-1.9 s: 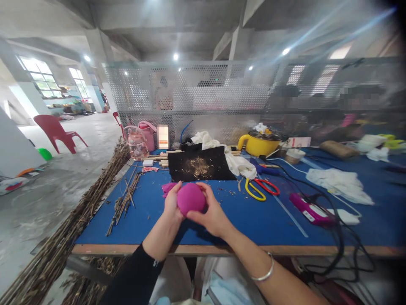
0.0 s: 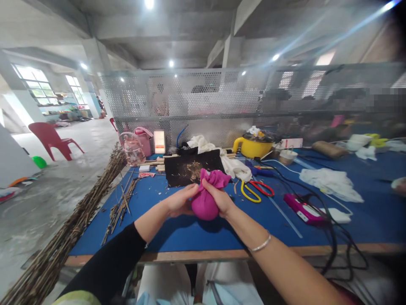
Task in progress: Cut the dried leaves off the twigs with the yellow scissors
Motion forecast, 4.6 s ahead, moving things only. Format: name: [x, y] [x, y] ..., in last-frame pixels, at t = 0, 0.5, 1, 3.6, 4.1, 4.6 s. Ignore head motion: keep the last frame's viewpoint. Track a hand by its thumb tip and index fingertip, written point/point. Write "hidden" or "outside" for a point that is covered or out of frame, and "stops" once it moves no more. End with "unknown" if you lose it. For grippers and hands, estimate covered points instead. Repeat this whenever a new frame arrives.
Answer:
magenta cloth bundle: [207, 198] [203, 206] [200, 205] hidden [196, 208] [201, 191]
left hand: [200, 185]/[204, 185] [200, 204]/[211, 204] [212, 214]/[214, 209] unknown
right hand: [202, 183]/[196, 185] [197, 189]/[195, 188] [184, 196]/[182, 196] unknown

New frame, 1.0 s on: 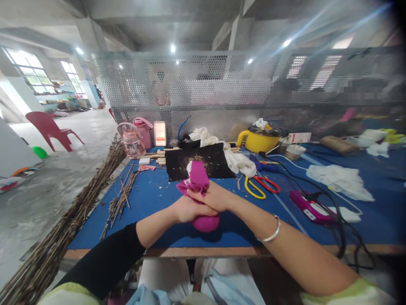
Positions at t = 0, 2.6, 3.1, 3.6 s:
magenta cloth bundle: [203, 202] hidden [199, 204] [204, 186]

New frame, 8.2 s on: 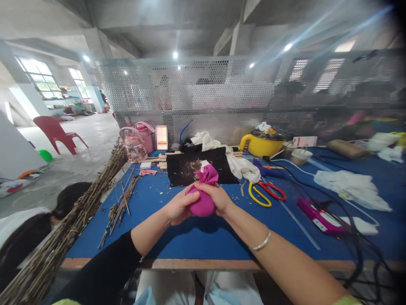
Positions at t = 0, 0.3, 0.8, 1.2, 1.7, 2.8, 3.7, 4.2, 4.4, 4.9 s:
magenta cloth bundle: [203, 195] [202, 203] [196, 200] [198, 212] [202, 215] [193, 188] [200, 190] [190, 188] [194, 201] [203, 197]
left hand: [199, 192]/[205, 184] [208, 209]/[209, 198] [208, 226]/[212, 213] [209, 231]/[213, 222] [217, 226]/[220, 216] [201, 184]/[199, 182] unknown
right hand: [196, 181]/[195, 183] [196, 191]/[196, 195] [191, 197]/[192, 197] [190, 201]/[189, 195] [189, 206]/[190, 201] [190, 208]/[192, 189] [199, 183]/[195, 177] [195, 169]/[190, 171] [191, 218]/[184, 205] [194, 192]/[193, 190]

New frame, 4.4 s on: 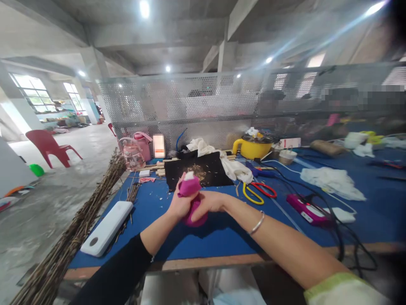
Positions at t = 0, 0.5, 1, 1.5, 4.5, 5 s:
magenta cloth bundle: [193, 202] [200, 198] [199, 186] [172, 182] [154, 181] [154, 181]
left hand: [196, 188]/[192, 180] [205, 187]/[207, 179] [209, 204]/[204, 186] [168, 169]/[175, 170] unknown
right hand: [191, 217]/[183, 206] [193, 194]/[191, 193] [189, 189]/[189, 187] [202, 170]/[199, 168] outside outside

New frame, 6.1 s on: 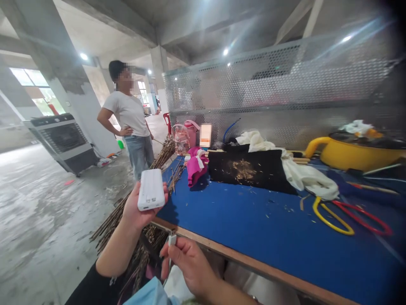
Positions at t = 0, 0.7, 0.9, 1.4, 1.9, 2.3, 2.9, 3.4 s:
white power bank: [151, 189] [162, 211] [158, 213] [157, 196] stops
white USB cable: [172, 241] [165, 252] [164, 258] hidden hidden hidden hidden hidden
small bunch of short dried twigs: [176, 178] [176, 178] [176, 178] [176, 178] [176, 178] [176, 178] [177, 189] [184, 172]
left hand: [143, 181]/[160, 179] [146, 202]/[171, 199] [140, 207]/[172, 204] [161, 196]/[152, 187] [162, 190]/[153, 182] [163, 191]/[155, 180] [159, 187]/[145, 176] [221, 179]/[222, 171]
right hand: [171, 245]/[163, 257] [165, 251]/[162, 280] [165, 255]/[161, 285] [191, 282]/[184, 269] [257, 242]/[248, 242] [214, 180]/[211, 177] [172, 187]/[170, 187] [225, 204]/[220, 198]

